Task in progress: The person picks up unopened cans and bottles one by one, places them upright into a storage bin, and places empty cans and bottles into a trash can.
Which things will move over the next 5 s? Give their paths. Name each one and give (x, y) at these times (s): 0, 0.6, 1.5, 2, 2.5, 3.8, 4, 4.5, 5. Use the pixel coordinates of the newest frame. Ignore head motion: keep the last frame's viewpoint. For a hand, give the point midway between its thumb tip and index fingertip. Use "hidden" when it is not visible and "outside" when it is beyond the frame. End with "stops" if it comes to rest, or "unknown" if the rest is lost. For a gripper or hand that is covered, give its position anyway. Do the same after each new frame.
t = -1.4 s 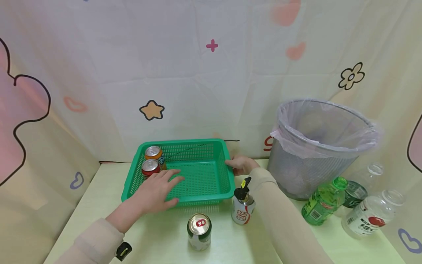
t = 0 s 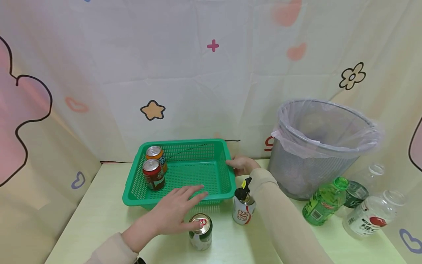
left hand: (207, 204) (214, 216) (215, 221) (216, 225) (213, 228) (211, 229) (211, 229) (211, 230) (206, 228)

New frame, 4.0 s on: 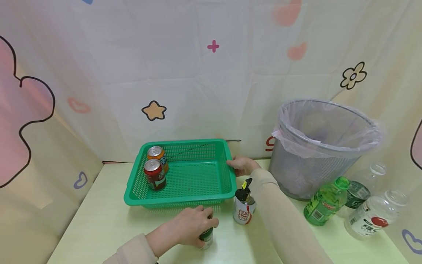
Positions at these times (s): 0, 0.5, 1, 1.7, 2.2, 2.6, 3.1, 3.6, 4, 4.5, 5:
green and white can with gold top: (206, 233) (205, 233) (200, 230) (190, 224) (184, 219) (177, 214) (169, 208) (160, 196) (154, 186) (150, 181) (150, 182)
left hand: (212, 229) (211, 229) (207, 228) (196, 224) (189, 216) (183, 210) (175, 204) (166, 192) (161, 181) (158, 172) (158, 175)

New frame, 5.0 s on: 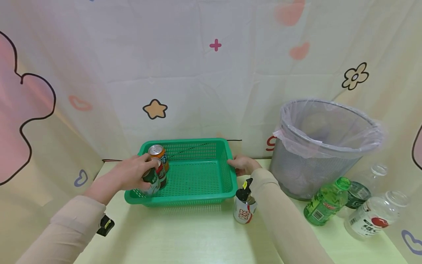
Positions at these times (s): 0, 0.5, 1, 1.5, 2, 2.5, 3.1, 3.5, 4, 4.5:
left hand: (159, 173) (160, 179) (160, 182) (162, 183) (164, 185) (165, 184) (164, 183) (161, 183) (163, 180) (164, 180)

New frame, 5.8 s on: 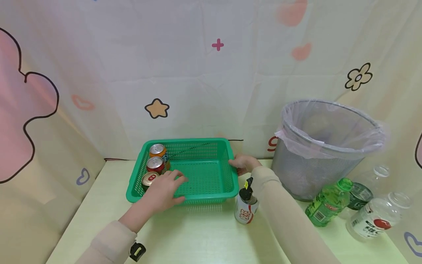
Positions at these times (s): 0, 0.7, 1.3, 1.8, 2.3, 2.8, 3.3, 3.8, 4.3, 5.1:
white can with red lettering: (247, 209) (247, 209) (247, 209) (247, 207) (249, 206) (249, 209) (248, 215) (246, 218) (247, 218) (245, 221)
left hand: (190, 186) (225, 196) (238, 200) (245, 197) (249, 196) (249, 198) (247, 204) (249, 206) (252, 210) (249, 215)

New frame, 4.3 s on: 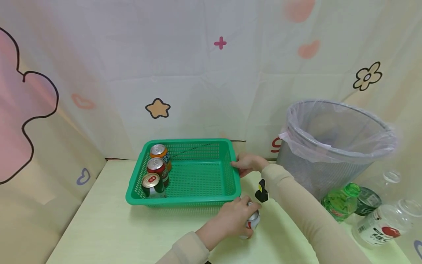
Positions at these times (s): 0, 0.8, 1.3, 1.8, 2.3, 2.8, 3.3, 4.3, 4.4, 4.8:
white can with red lettering: (249, 221) (248, 224) (245, 224) (243, 224) (239, 221) (229, 217) (215, 212) (196, 205) (196, 205) (194, 200)
left hand: (254, 213) (251, 218) (249, 219) (247, 220) (242, 218) (232, 213) (221, 210) (203, 200) (202, 199) (201, 195)

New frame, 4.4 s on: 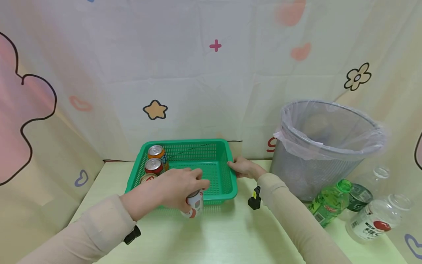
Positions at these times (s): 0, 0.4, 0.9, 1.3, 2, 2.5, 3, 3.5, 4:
white can with red lettering: (193, 203) (191, 198) (186, 190) (182, 182) (178, 180) (178, 180) (178, 180) (178, 178) (176, 174)
left hand: (200, 197) (198, 193) (193, 185) (190, 177) (186, 173) (186, 173) (187, 172) (187, 170) (185, 167)

